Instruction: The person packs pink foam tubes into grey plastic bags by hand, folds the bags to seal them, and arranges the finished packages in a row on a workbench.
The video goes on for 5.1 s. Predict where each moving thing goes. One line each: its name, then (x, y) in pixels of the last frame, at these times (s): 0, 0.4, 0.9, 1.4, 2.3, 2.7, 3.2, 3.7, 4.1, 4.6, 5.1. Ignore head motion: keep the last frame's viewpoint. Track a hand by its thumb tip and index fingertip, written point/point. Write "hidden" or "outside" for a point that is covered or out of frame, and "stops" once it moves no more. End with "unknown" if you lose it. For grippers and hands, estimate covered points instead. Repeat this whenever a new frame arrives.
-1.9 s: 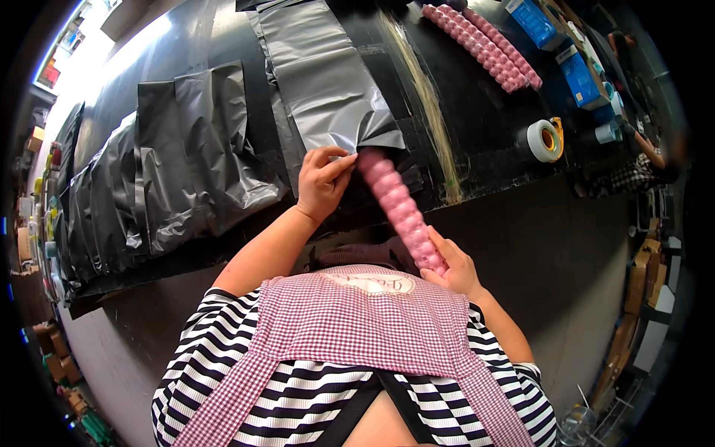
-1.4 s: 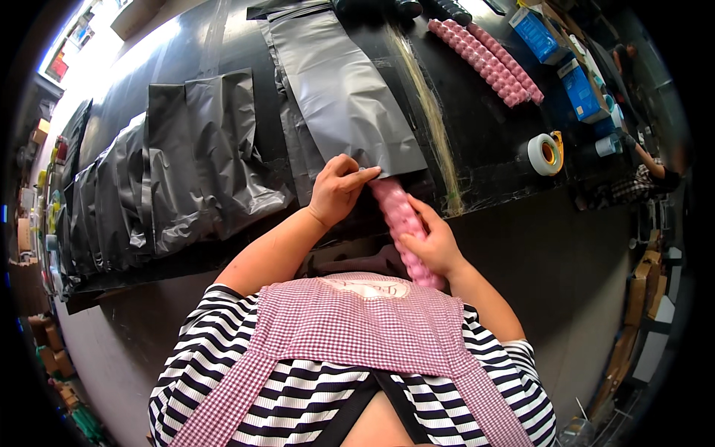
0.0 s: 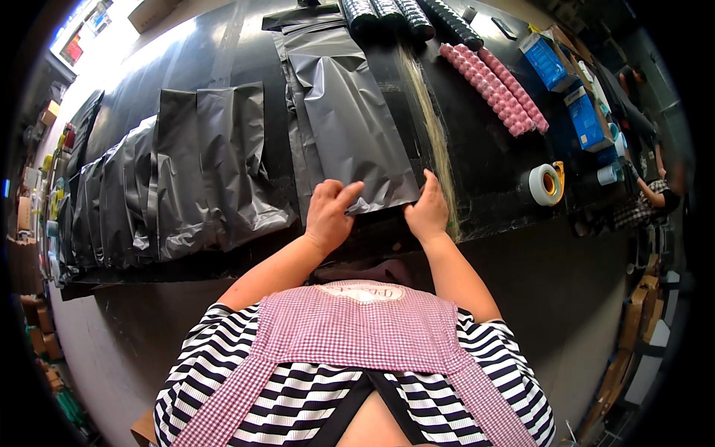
grey plastic bag: (352, 117) (342, 120) (340, 121) (333, 111) (338, 130) (342, 141) (340, 135) (348, 145) (351, 149) stops
left hand: (349, 207)/(362, 189) (332, 244)/(333, 226) (303, 75)/(292, 76) (295, 82)/(293, 78) (282, 68)/(284, 75) (298, 70)/(293, 64) (306, 109)/(283, 99) (315, 150)/(301, 132) (327, 184)/(298, 147) (405, 238)/(408, 229) (402, 252)/(406, 252)
right hand: (414, 199)/(424, 173) (407, 232)/(404, 205) (351, 66)/(349, 65) (353, 61)/(344, 56) (381, 108)/(356, 97) (353, 58)/(357, 52) (369, 114)/(382, 90) (389, 153)/(403, 125) (404, 192)/(417, 161) (416, 216)/(413, 211) (409, 222)/(410, 211)

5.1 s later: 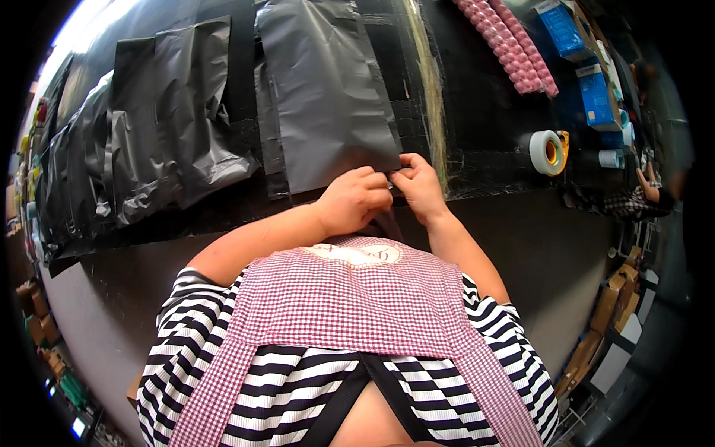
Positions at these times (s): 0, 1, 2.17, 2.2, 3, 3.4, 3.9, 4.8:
grey plastic bag: (330, 92) (321, 87) (324, 84) (323, 84) (217, 103) (219, 106) (226, 96) (217, 96)
left hand: (379, 209)/(383, 209) (298, 197)/(302, 195) (299, 169)/(283, 165) (298, 170)/(281, 164) (234, 262)/(237, 262) (200, 246)/(199, 249) (133, 329)/(134, 335) (273, 164)/(241, 120)
right hand: (390, 173)/(392, 160) (400, 176)/(393, 174) (385, 152)/(399, 142) (388, 150)/(402, 135) (243, 128)/(247, 79) (248, 126)/(244, 81) (248, 116)/(242, 72) (265, 130)/(262, 102)

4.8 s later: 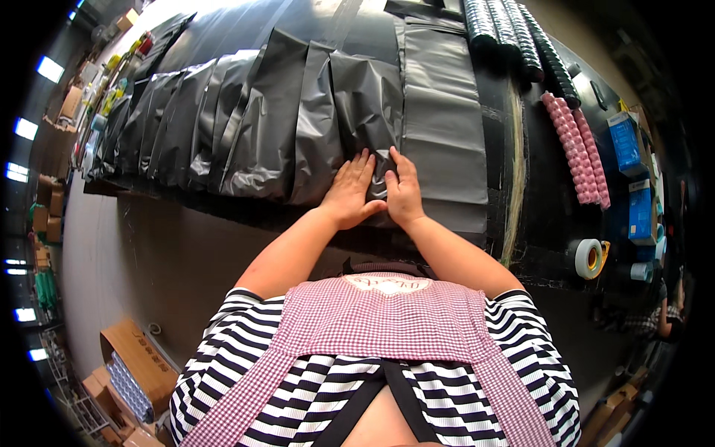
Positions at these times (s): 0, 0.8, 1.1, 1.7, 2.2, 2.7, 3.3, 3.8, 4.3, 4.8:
stack of grey plastic bags: (442, 121) (442, 121) (452, 119) (511, 149) (495, 146) (519, 97) (534, 115) (544, 130) (520, 144) (520, 144)
pink foam tube: (571, 148) (571, 148) (571, 148) (571, 148) (571, 148) (571, 148) (571, 148) (573, 155) (578, 210) (575, 214)
grey plastic bag: hidden hidden hidden hidden hidden hidden (531, 121) (541, 134) (531, 168) (531, 168)
left hand: (386, 205)/(371, 157) (417, 158)/(410, 133) (423, 139)/(403, 119) (459, 108)/(439, 105) (438, 59)/(443, 66) outside (501, 56)/(494, 44) (518, 154)/(516, 131) (509, 208)/(516, 190) (504, 250)/(510, 239)
right hand: (388, 174)/(394, 150) (477, 198)/(486, 183) (459, 178)/(468, 169) (552, 228)/(543, 205) (530, 207)/(530, 195) (532, 209)/(531, 195) (544, 194)/(546, 184) (567, 189)/(575, 174) (570, 246)/(557, 242) (568, 245)/(556, 242)

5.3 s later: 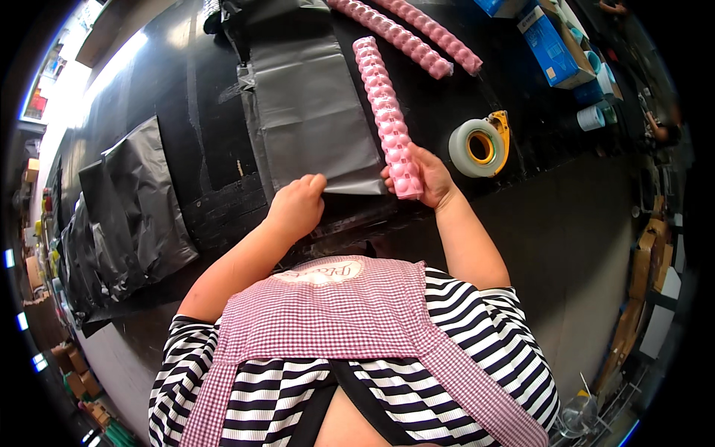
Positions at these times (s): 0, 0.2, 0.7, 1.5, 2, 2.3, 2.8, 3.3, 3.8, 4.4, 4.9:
pink foam tube: (387, 115) (380, 119) (371, 242) (333, 225) hidden hidden hidden hidden hidden hidden hidden
grey plastic bag: (311, 101) (312, 94) (300, 93) (306, 110) (293, 105) (301, 105) (306, 105) (304, 87) (307, 75) (291, 53) (311, 87)
left hand: (318, 199)/(319, 192) (313, 182)/(314, 177) (318, 200)/(319, 195) (321, 217)/(324, 215) (322, 218)/(325, 216) (315, 219)/(318, 218) (327, 235)/(328, 224) (272, 141)/(273, 138) (268, 28)/(251, 27) (247, 39)/(244, 31) (247, 70)/(252, 67)
right hand: (413, 148)/(388, 153) (398, 200)/(399, 162) (405, 310)/(415, 283) (355, 242)/(363, 216) (354, 184)/(370, 152) (378, 204)/(378, 188) (374, 222)/(378, 204) (360, 76)/(364, 66) outside/(319, 1) (316, 21)/(311, 17) (354, 59)/(342, 59)

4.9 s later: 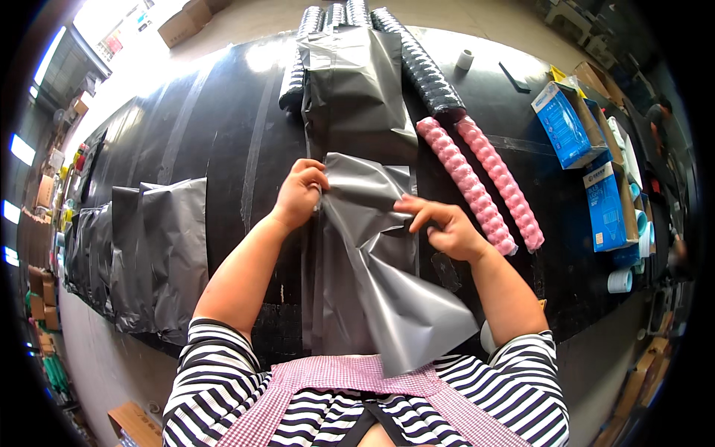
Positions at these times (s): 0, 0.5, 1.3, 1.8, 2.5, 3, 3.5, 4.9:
grey plastic bag: (378, 251) (362, 253) (372, 260) (367, 293) (366, 305) (368, 311) (369, 308) (369, 294)
left hand: (315, 184)/(320, 184) (338, 156)/(323, 144) (338, 262)/(313, 219) (339, 313)/(320, 259) (395, 390)/(402, 385) (396, 391)/(398, 391) (276, 419)/(273, 417) (325, 341)/(317, 348)
right hand: (428, 224)/(417, 223) (399, 155)/(405, 149) (412, 255)/(438, 217) (406, 314)/(437, 273) (406, 385)/(405, 377) (406, 376)/(401, 382) (410, 376)/(406, 380) (409, 339)/(415, 352)

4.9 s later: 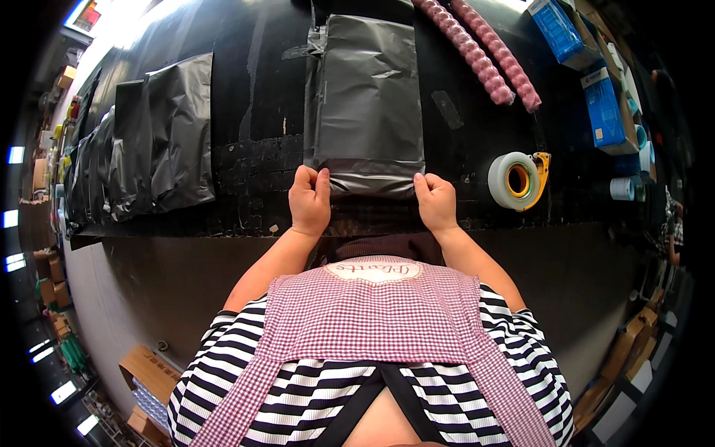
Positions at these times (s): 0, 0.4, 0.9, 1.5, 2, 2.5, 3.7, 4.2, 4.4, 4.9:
grey plastic bag: (372, 106) (375, 108) (366, 88) (214, 118) (210, 123) stops
pink foam tube: (467, 48) (467, 48) (467, 48) (467, 48) (459, 66) (457, 133) (397, 212) hidden hidden hidden
grey plastic bag: hidden hidden hidden (371, 85) (371, 85) (371, 85) (379, 74) (379, 71) (379, 67) (381, 85)
left hand: (327, 172)/(319, 183) (332, 174)/(320, 167) (381, 180)/(357, 130) (225, 175)/(203, 149) (348, 186)/(356, 173) (356, 198)/(359, 187) (384, 177)/(388, 174) (376, 186)/(381, 182) (373, 186)/(378, 183) (336, 198)/(343, 189)
right hand: (415, 176)/(422, 195) (405, 179)/(421, 176) (360, 116)/(379, 105) (411, 83)/(425, 58) (459, 114)/(484, 85) (440, 179)/(471, 157) (388, 253)/(414, 212) (398, 186)/(410, 157) (415, 157)/(432, 123) (425, 200)/(426, 180)

